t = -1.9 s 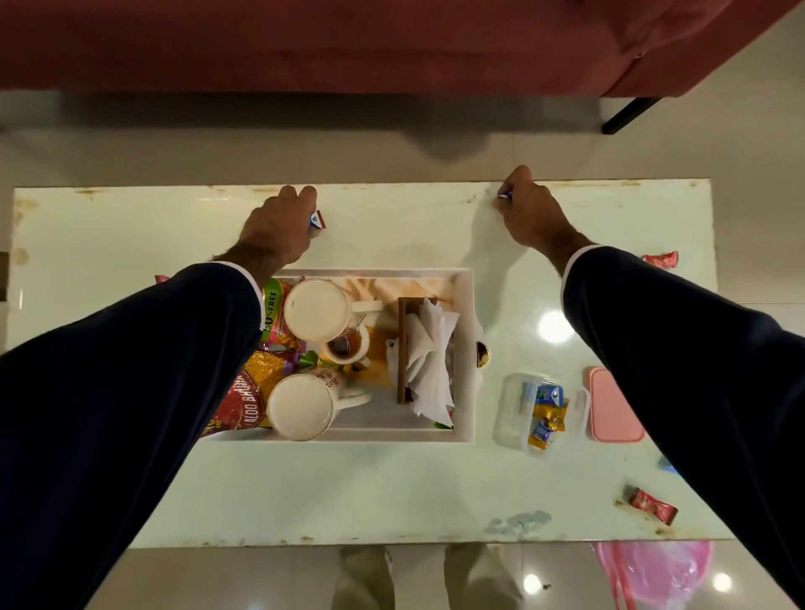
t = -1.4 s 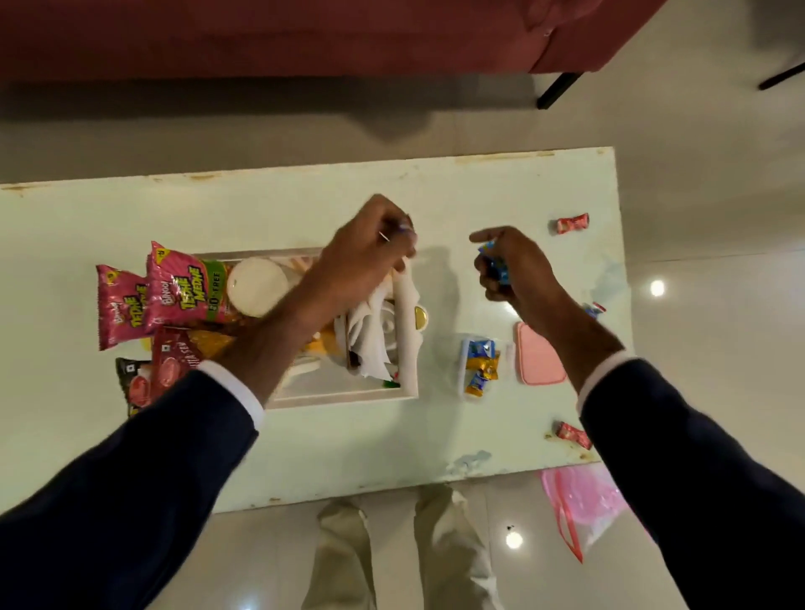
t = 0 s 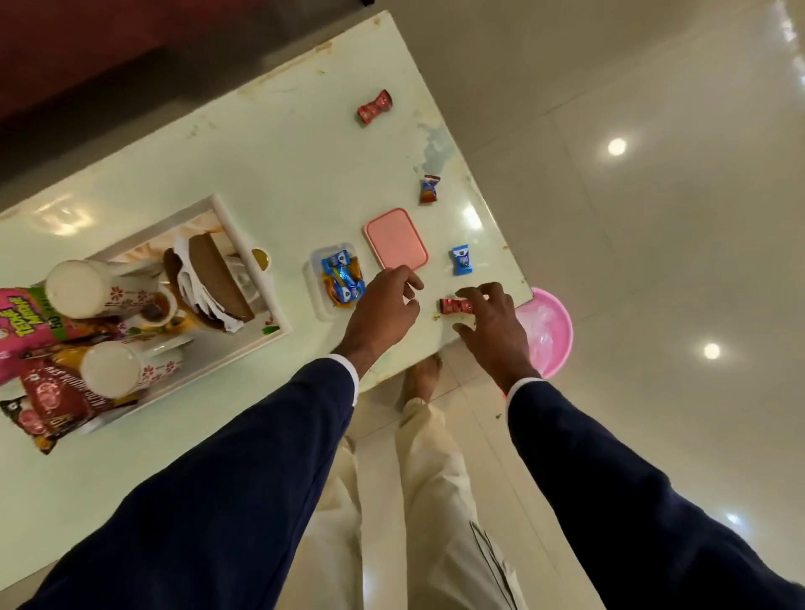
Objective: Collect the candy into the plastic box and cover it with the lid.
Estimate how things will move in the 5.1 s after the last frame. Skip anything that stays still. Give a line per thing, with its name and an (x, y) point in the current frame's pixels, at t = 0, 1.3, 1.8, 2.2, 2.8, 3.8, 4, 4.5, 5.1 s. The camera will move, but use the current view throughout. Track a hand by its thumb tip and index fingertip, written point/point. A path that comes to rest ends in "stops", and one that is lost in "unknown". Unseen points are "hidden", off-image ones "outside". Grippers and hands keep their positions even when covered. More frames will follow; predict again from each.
pink plastic lid: (395, 240) (395, 240) (395, 240) (395, 240) (395, 240) (395, 240) (392, 242) (394, 226) (345, 276)
red wrapped candy: (455, 304) (418, 244) (340, 266) (340, 266) (340, 266) hidden hidden hidden hidden
blue wrapped candy: (460, 259) (360, 259) (332, 283) (332, 283) (332, 283) hidden hidden hidden hidden
brown and blue wrapped candy: (429, 189) (429, 189) (429, 189) (416, 190) (453, 182) hidden hidden hidden hidden
left hand: (409, 300)/(418, 288) (369, 256)/(372, 253) (308, 279)/(317, 263) (329, 195)/(343, 193) (383, 118)/(370, 96) (331, 284)/(310, 269) (319, 288)/(301, 266) (330, 290)/(308, 267) (313, 262)/(309, 235)
right hand: (460, 328)/(462, 296) (417, 247)/(417, 260) (382, 257)/(386, 252) (415, 196)/(415, 179) (448, 188)/(438, 181) (359, 271)/(356, 256) (390, 257)/(399, 230) (368, 251)/(402, 211) (342, 261)/(344, 258)

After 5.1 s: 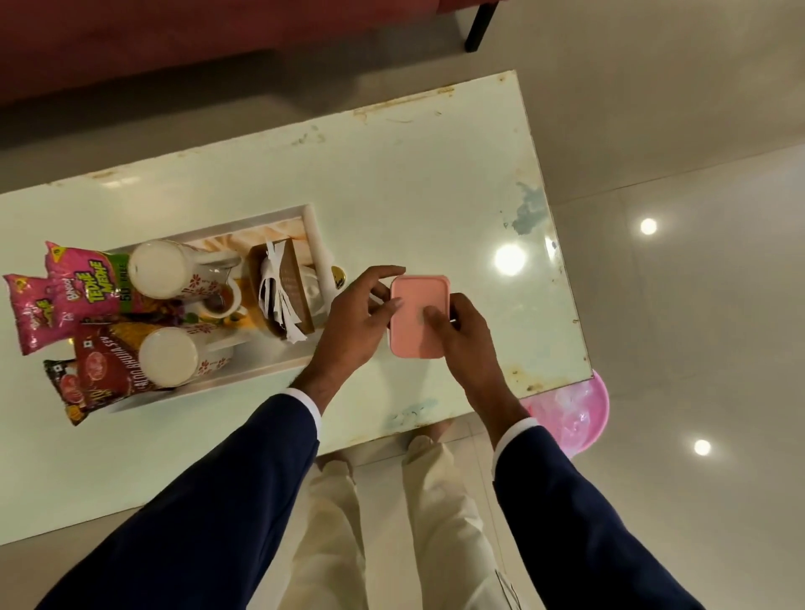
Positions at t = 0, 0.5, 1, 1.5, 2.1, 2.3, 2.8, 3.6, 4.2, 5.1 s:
left hand: (400, 297)/(402, 270) (384, 312)/(377, 281) (393, 309)/(384, 284) (392, 286)/(385, 280) (392, 277)/(395, 277) (393, 277)/(393, 276) (387, 283)/(391, 282) (384, 284)/(388, 280) (387, 322)/(385, 326) (392, 313)/(388, 302)
right hand: (430, 304)/(430, 301) (413, 318)/(431, 296) (433, 305)/(440, 294) (439, 297)/(438, 290) (438, 290)/(441, 279) (441, 290)/(440, 280) (438, 296)/(436, 289) (427, 328)/(445, 328) (443, 318)/(459, 313) (436, 294)/(449, 289)

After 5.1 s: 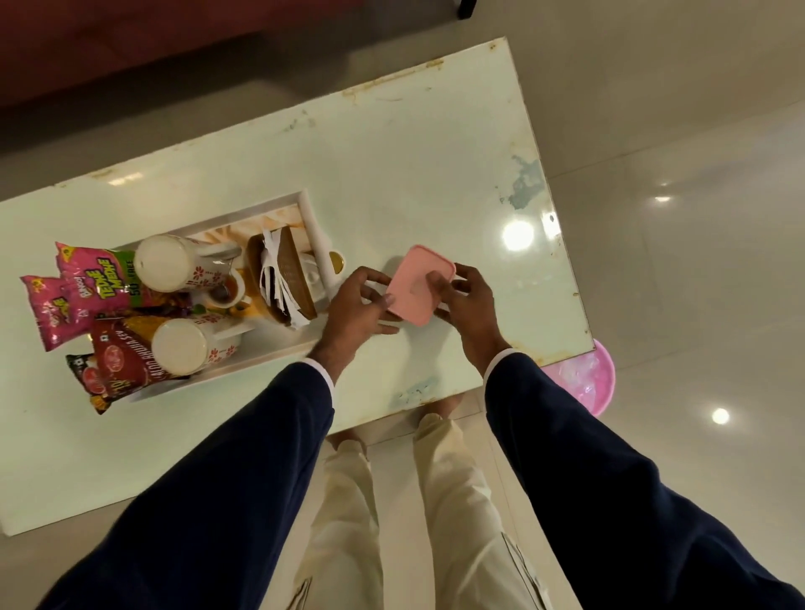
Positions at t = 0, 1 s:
clear plastic box: (419, 288) (365, 245)
pink plastic lid: (419, 285) (366, 242)
left hand: (391, 295)/(386, 284) (353, 289)/(340, 254)
right hand: (433, 274)/(447, 268) (383, 263)/(403, 221)

